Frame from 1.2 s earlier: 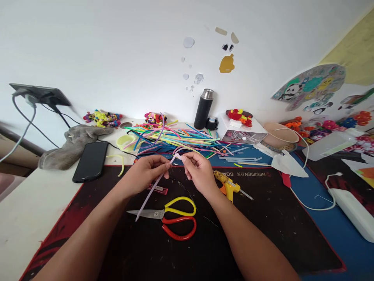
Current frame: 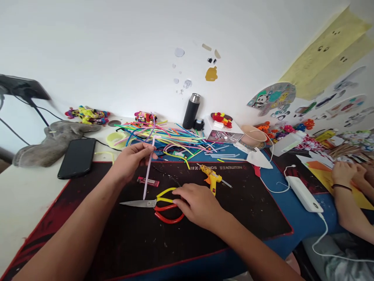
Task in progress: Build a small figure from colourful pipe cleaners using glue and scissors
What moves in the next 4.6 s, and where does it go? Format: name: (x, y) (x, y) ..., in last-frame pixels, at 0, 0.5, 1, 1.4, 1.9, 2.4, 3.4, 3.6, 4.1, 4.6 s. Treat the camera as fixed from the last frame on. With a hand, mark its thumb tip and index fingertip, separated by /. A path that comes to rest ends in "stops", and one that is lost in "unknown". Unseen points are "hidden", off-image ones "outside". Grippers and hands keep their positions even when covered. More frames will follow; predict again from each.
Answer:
pale purple pipe cleaner: (149, 165) (144, 163) (144, 161) (156, 159) (156, 169) (160, 174) (164, 175) (163, 177) (160, 180) (158, 184)
red lighter: (148, 182) (144, 180) (159, 161) (165, 153) (175, 153) (181, 157) hidden hidden hidden hidden
left hand: (160, 147)/(154, 152) (151, 142)/(148, 146) (147, 140)/(146, 144) (154, 143)/(152, 148) (162, 148)/(160, 153) (169, 153)/(164, 158) (174, 157)/(169, 163) (174, 157)/(168, 164) (175, 159)/(168, 166) (175, 160)/(169, 167)
right hand: (176, 201)/(174, 195) (148, 184)/(151, 179) (155, 167)/(161, 168) (163, 154)/(163, 159) (170, 154)/(172, 161) (179, 148)/(174, 161) (174, 154)/(175, 168) (170, 155)/(172, 168) (169, 160)/(174, 170) (169, 161)/(172, 170)

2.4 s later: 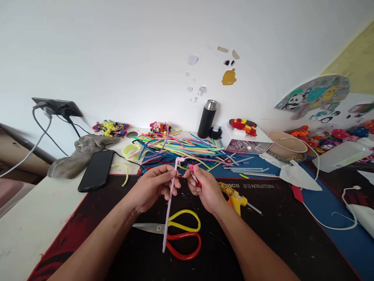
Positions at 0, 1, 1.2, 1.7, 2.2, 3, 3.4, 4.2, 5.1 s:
pale purple pipe cleaner: (170, 197) (174, 200) (173, 201) (169, 207) (167, 212) (166, 212) (166, 207) (170, 205) (168, 204)
left hand: (181, 172)/(176, 177) (186, 178)/(181, 183) (186, 178)/(180, 184) (187, 181)/(179, 186) (187, 183)/(181, 188) (186, 183)/(179, 189) (185, 181)/(178, 186) (189, 183)/(181, 189) (186, 181)/(178, 186)
right hand: (192, 165)/(187, 179) (186, 173)/(188, 188) (182, 174)/(185, 187) (182, 177)/(188, 189) (181, 179)/(185, 189) (182, 178)/(185, 188) (179, 178)/(183, 192) (178, 177)/(185, 192) (179, 178)/(186, 193)

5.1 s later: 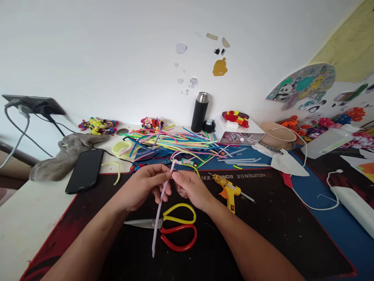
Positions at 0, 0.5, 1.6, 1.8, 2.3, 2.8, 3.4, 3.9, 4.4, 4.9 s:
pale purple pipe cleaner: (161, 199) (159, 196) (162, 198) (158, 192) (165, 164) (166, 165) (165, 165) (165, 165) (165, 166) (162, 162)
left hand: (178, 174)/(171, 181) (177, 173)/(169, 179) (181, 177)/(174, 184) (177, 173)/(170, 180) (168, 165)/(164, 172) (166, 164)/(163, 171) (167, 164)/(161, 172) (166, 165)/(161, 173) (165, 166)/(161, 173) (164, 162)/(159, 171)

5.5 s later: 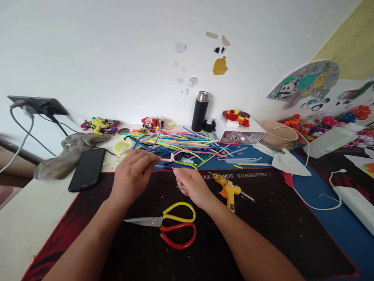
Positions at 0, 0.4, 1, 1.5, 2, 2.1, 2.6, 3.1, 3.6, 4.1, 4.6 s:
pale purple pipe cleaner: (164, 159) (164, 162) (166, 164) (166, 164) (167, 164) (167, 164) (169, 165) (167, 165) (166, 164) stops
left hand: (157, 159)/(162, 161) (156, 160)/(164, 162) (157, 161)/(164, 164) (157, 162)/(165, 165) (159, 162)/(165, 165) (159, 162)/(166, 165) (161, 164)/(167, 166) (160, 163)/(165, 166) stops

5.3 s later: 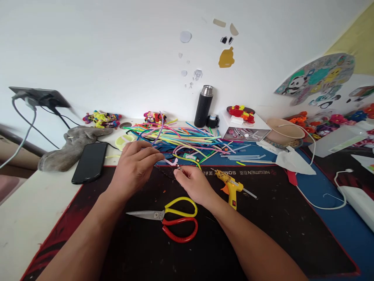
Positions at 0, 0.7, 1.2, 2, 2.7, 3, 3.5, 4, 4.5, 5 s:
pale purple pipe cleaner: (167, 161) (167, 162) (166, 159) (172, 164) (161, 149) (162, 150) (162, 151) (163, 151) (163, 150) (160, 149)
red lighter: (178, 168) (178, 168) (179, 171) (187, 157) (187, 166) (184, 173) (188, 176) stops
scissors with red and yellow handles: (162, 215) (162, 215) (162, 215) (162, 215) (162, 215) (162, 215) (162, 215) (162, 217) (163, 219) (176, 200)
left hand: (156, 157)/(165, 158) (157, 158)/(167, 160) (156, 156)/(164, 157) (164, 162)/(170, 162) (156, 150)/(159, 152) (157, 151)/(160, 153) (158, 152)/(161, 155) (157, 152)/(162, 154) (158, 152)/(162, 154) (154, 150)/(158, 152)
right hand: (173, 170)/(186, 180) (174, 170)/(186, 180) (169, 171)/(180, 181) (182, 155)/(189, 169) (175, 163)/(180, 174) (179, 173)/(177, 172) (178, 187)/(177, 183) (177, 229)/(173, 218) (162, 248)/(169, 221) (184, 210)/(181, 211)

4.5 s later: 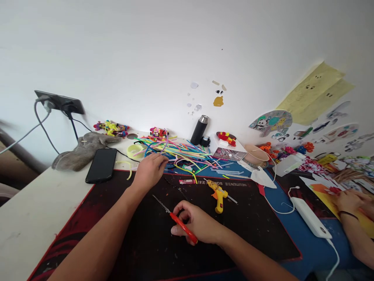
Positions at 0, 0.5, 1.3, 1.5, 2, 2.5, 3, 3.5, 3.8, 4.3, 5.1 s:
pale purple pipe cleaner: (171, 159) (168, 158) (171, 160) (172, 161) (175, 163) (176, 165) (176, 166) (177, 166) (177, 166) (176, 168) (171, 179)
scissors with red and yellow handles: (169, 212) (183, 194) (185, 185) (184, 184) (186, 182) (186, 181) (186, 181) (187, 181) (187, 182) (187, 185) (183, 189)
left hand: (167, 160)/(169, 162) (165, 158)/(166, 160) (167, 159)/(169, 161) (169, 160)/(170, 161) (172, 163)/(172, 164) (173, 164)/(174, 165) (173, 165)/(174, 167) (173, 167)/(174, 169) (173, 167)/(174, 169) (173, 168)/(173, 171) (166, 177)/(165, 183)
right hand: (170, 233)/(172, 216) (191, 200)/(184, 206) (185, 193)/(181, 189) (184, 191)/(179, 189) (183, 186)/(180, 184) (184, 186)/(180, 184) (185, 185)/(181, 185) (184, 185)/(181, 184) (184, 186)/(181, 184) (184, 187)/(180, 187) (180, 190)/(181, 197)

